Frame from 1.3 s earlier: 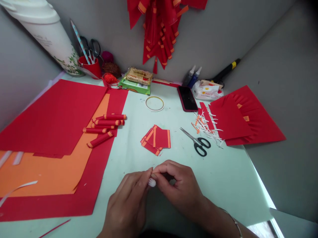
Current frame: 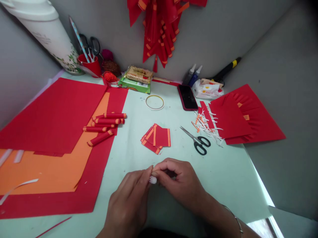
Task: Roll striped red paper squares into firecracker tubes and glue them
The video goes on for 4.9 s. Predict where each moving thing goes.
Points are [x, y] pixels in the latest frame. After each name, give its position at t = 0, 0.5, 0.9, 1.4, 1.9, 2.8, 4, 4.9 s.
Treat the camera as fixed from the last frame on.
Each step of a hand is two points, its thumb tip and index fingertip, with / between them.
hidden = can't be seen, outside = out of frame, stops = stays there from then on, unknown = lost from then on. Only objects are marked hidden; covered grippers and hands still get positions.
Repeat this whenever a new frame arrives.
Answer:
red striped paper rolled around a white-capped pen: [153, 178] [152, 178] [152, 179] [151, 179] [147, 176] [143, 176] [135, 173] [133, 182]
thin white tape backing strip: hidden hidden hidden hidden [153, 176] hidden [159, 163] [160, 164]
left hand: [147, 182]/[155, 172] [147, 181]/[156, 172] [148, 181]/[157, 173] [151, 182]/[158, 174] [151, 180]/[156, 175] [147, 177]/[150, 172] [135, 172]/[134, 163] [133, 175]/[135, 175]
right hand: [155, 174]/[150, 176] [155, 175]/[151, 176] [155, 176]/[154, 177] [156, 178]/[156, 179] [156, 181]/[156, 183] [154, 180]/[150, 186] [143, 190]/[145, 187] [139, 206]/[147, 198]

